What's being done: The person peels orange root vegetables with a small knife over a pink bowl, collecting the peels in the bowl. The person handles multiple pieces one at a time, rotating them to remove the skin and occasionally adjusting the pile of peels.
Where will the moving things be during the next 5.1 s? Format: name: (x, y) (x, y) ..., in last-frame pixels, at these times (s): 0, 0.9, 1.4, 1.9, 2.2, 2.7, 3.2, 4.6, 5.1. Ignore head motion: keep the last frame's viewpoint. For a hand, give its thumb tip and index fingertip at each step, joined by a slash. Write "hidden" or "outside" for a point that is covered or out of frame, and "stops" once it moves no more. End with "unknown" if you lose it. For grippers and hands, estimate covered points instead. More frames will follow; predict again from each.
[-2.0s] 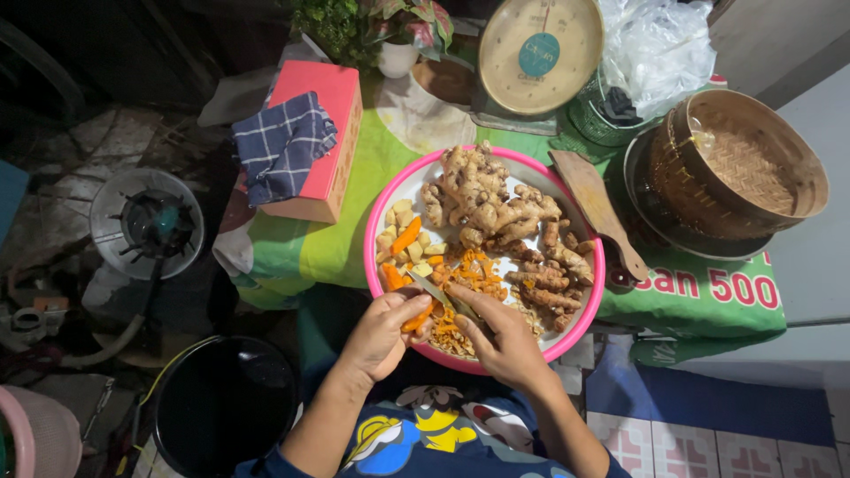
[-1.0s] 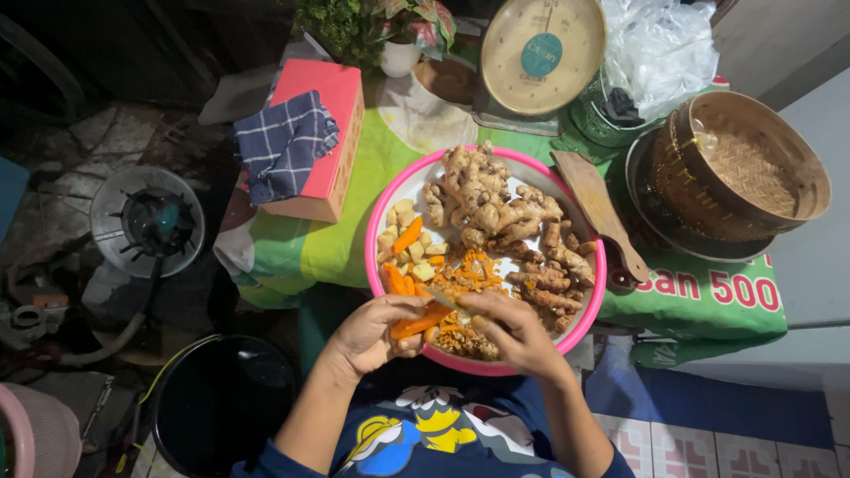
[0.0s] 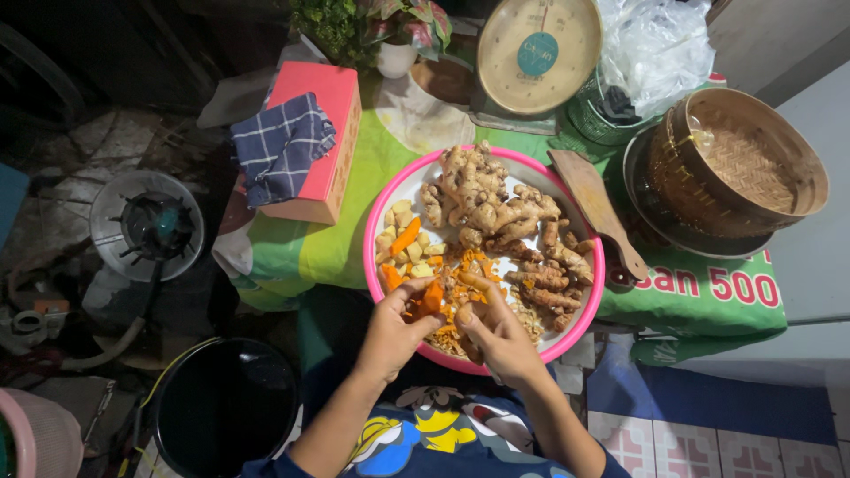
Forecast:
small knife: (458, 303) (452, 300) (451, 300) (445, 304) (449, 306) (479, 299) (491, 289) (445, 295) (448, 295)
peeled orange turmeric root: (430, 300) (425, 302) (423, 302) (417, 304) (417, 304) (437, 294) (440, 298) (409, 270) (414, 272)
left hand: (442, 319)/(437, 282) (437, 315)/(430, 283) (431, 311)/(429, 281) (432, 306)/(430, 289) (432, 304)/(431, 297) (443, 301)/(444, 286) (437, 306)/(432, 280) (425, 294)/(400, 243) (429, 294)/(405, 250)
right hand: (462, 314)/(461, 280) (463, 311)/(455, 287) (459, 316)/(455, 286) (452, 325)/(450, 287) (454, 324)/(447, 291) (494, 295)/(478, 290) (497, 291)/(487, 277) (455, 324)/(453, 291) (457, 320)/(454, 294)

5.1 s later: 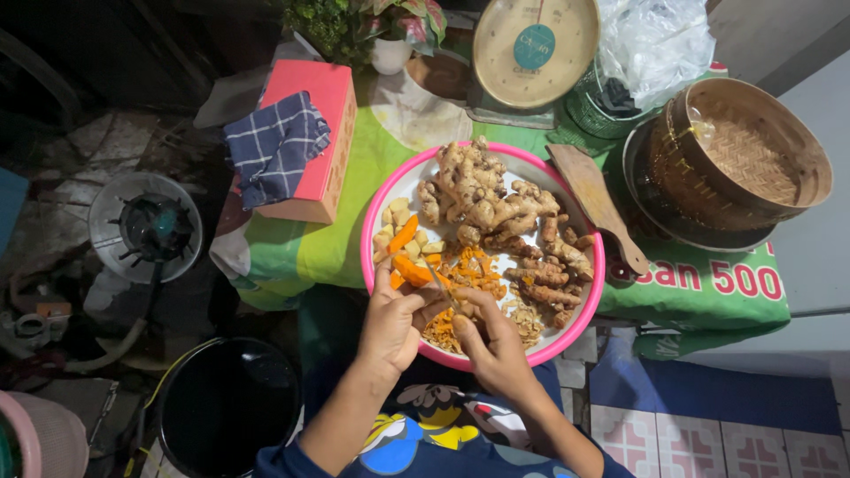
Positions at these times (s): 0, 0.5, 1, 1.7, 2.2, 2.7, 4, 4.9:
small knife: (448, 295) (479, 285) (452, 299) (447, 299) (449, 297) (479, 289) (447, 298) (474, 295)
peeled orange turmeric root: (413, 271) (420, 276) (434, 275) (436, 276) (437, 277) (433, 285) (440, 279) (443, 269)
left hand: (429, 294)/(404, 248) (423, 284)/(413, 252) (431, 290)/(436, 263) (437, 298)/(443, 266) (438, 302)/(442, 272) (423, 287)/(433, 268) (433, 307)/(440, 268) (440, 308)/(440, 270)
right hand: (457, 320)/(454, 294) (485, 297)/(469, 291) (457, 321)/(454, 284) (454, 321)/(454, 296) (456, 315)/(454, 297) (485, 299)/(478, 295) (452, 321)/(454, 296) (483, 309)/(477, 295)

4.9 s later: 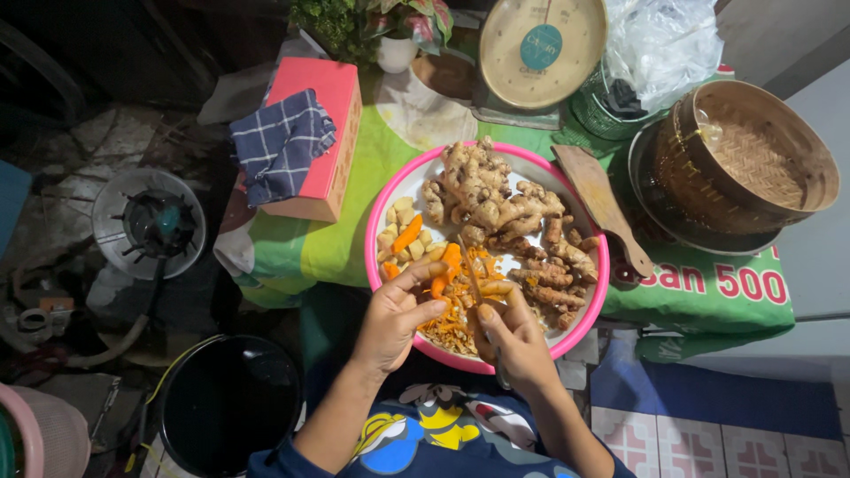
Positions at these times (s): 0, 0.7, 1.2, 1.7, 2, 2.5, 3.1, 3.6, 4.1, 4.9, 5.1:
small knife: (477, 295) (472, 296) (484, 303) (460, 296) (458, 296) (464, 304) (485, 292) (493, 281) (458, 305) (459, 274) (453, 266)
peeled orange turmeric root: (446, 268) (452, 275) (462, 292) (442, 314) (441, 318) (445, 317) (422, 306) (428, 307) (434, 320) (451, 315) (447, 315)
left hand: (443, 307)/(444, 268) (426, 283)/(436, 259) (448, 298)/(450, 269) (437, 290)/(450, 262) (437, 293)/(449, 278) (438, 294)/(447, 286) (412, 284)/(424, 270) (415, 289)/(423, 274) (430, 301)/(439, 272) (455, 287)/(464, 264) (451, 287)/(460, 261)
right hand: (486, 308)/(480, 294) (483, 312)/(472, 284) (469, 319)/(466, 331) (474, 315)/(474, 272) (468, 316)/(465, 282) (472, 302)/(463, 288) (498, 310)/(489, 291) (499, 286)/(483, 276) (470, 329)/(471, 288) (478, 321)/(476, 276) (477, 319)/(470, 271)

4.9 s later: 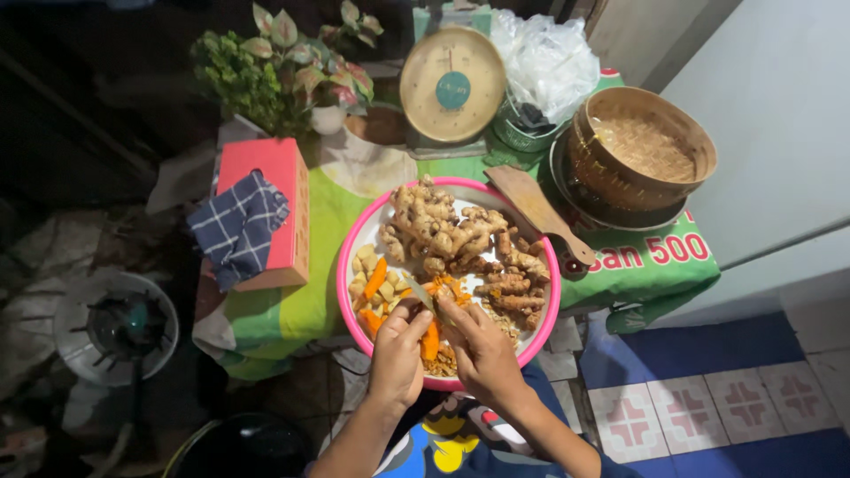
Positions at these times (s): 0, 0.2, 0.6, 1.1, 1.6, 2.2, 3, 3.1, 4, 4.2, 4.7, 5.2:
small knife: (428, 300) (420, 294) (442, 292) (467, 296) (462, 291) (459, 289) (442, 310) (442, 315) (446, 310) (447, 305) (447, 304) (475, 297)
peeled orange turmeric root: (430, 337) (427, 339) (424, 325) (370, 321) (428, 301) (414, 273) (416, 270) (418, 270) (408, 273) (408, 272) (411, 277) (412, 281)
left hand: (428, 312)/(431, 290) (424, 313)/(426, 288) (421, 310)/(421, 285) (368, 313)/(360, 288) (432, 316)/(428, 289) (418, 292)/(417, 269) (419, 292)/(416, 262) (421, 294)/(419, 264) (418, 285)/(412, 266) (420, 289)/(410, 265) (424, 294)/(415, 267) (416, 289)/(405, 260)
right hand: (454, 337)/(442, 298) (453, 335)/(435, 295) (458, 303)/(443, 288) (479, 303)/(471, 307) (463, 318)/(455, 295) (461, 306)/(446, 301) (460, 332)/(452, 303) (459, 335)/(448, 313) (459, 330)/(453, 298) (459, 325)/(454, 292) (463, 326)/(451, 301) (490, 296)/(471, 292)

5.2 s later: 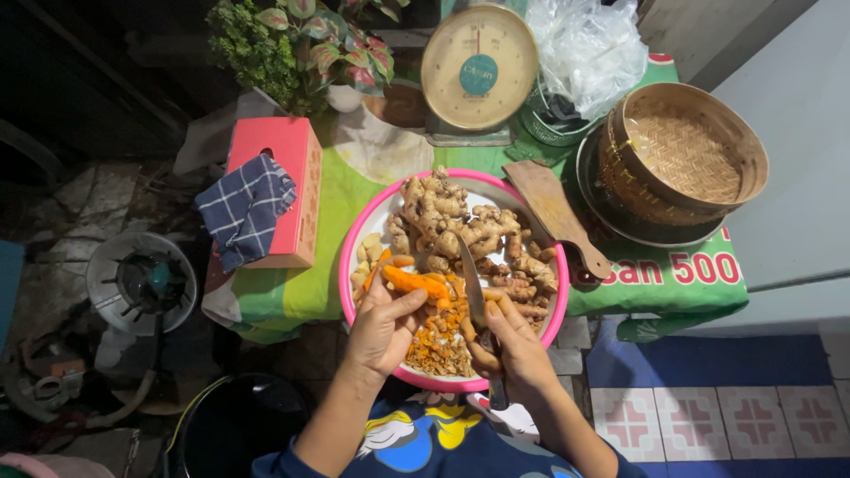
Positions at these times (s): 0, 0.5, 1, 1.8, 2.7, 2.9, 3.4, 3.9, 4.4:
small knife: (478, 305) (472, 298) (433, 331) (443, 330) (449, 327) (444, 326) (452, 326) (440, 307) (484, 300)
peeled orange turmeric root: (414, 283) (446, 294) (441, 290) (450, 294) (451, 274) (454, 281) (469, 288) (465, 278) (431, 299)
left hand: (418, 292)/(409, 259) (443, 308)/(435, 284) (442, 311)/(447, 276) (436, 314)/(446, 280) (430, 312)/(442, 262) (435, 318)/(447, 269) (440, 324)/(453, 274) (443, 318)/(450, 275) (425, 294)/(427, 271)
right hand: (493, 308)/(474, 299) (484, 313)/(466, 297) (445, 353)/(440, 308) (451, 331)/(445, 308) (459, 346)/(459, 313) (455, 349)/(452, 310) (460, 345)/(458, 312) (461, 338)/(452, 299) (495, 317)/(478, 313)

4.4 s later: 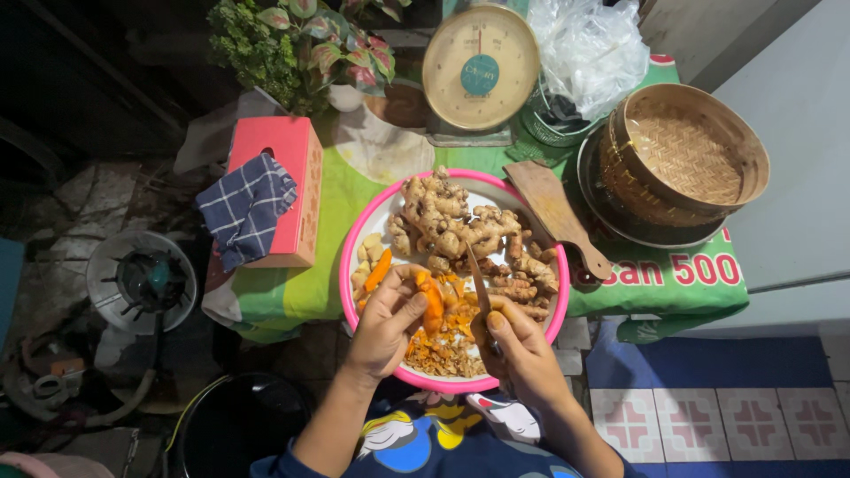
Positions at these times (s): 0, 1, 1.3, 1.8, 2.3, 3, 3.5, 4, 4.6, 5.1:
small knife: (483, 300) (458, 303) (454, 296) (467, 296) (463, 300) (461, 304) (455, 311) (457, 312) (480, 294) (458, 307)
peeled orange turmeric root: (430, 300) (438, 327) (436, 316) (434, 314) (437, 326) (437, 331) (427, 324) (431, 328) (436, 317) (429, 327)
left hand: (424, 294)/(426, 272) (443, 306)/(447, 279) (429, 290)/(445, 275) (436, 295)/(437, 269) (447, 309)/(451, 282) (446, 312)/(452, 286) (427, 301)/(440, 277) (433, 300)/(448, 282) (431, 299)/(446, 284) (435, 306)/(445, 290)
right hand: (495, 317)/(477, 313) (466, 324)/(467, 283) (463, 314)/(460, 286) (478, 307)/(469, 288) (479, 312)/(461, 288) (480, 314)/(465, 316) (469, 333)/(461, 298) (469, 332)/(458, 293) (495, 309)/(478, 281) (472, 328)/(466, 293)

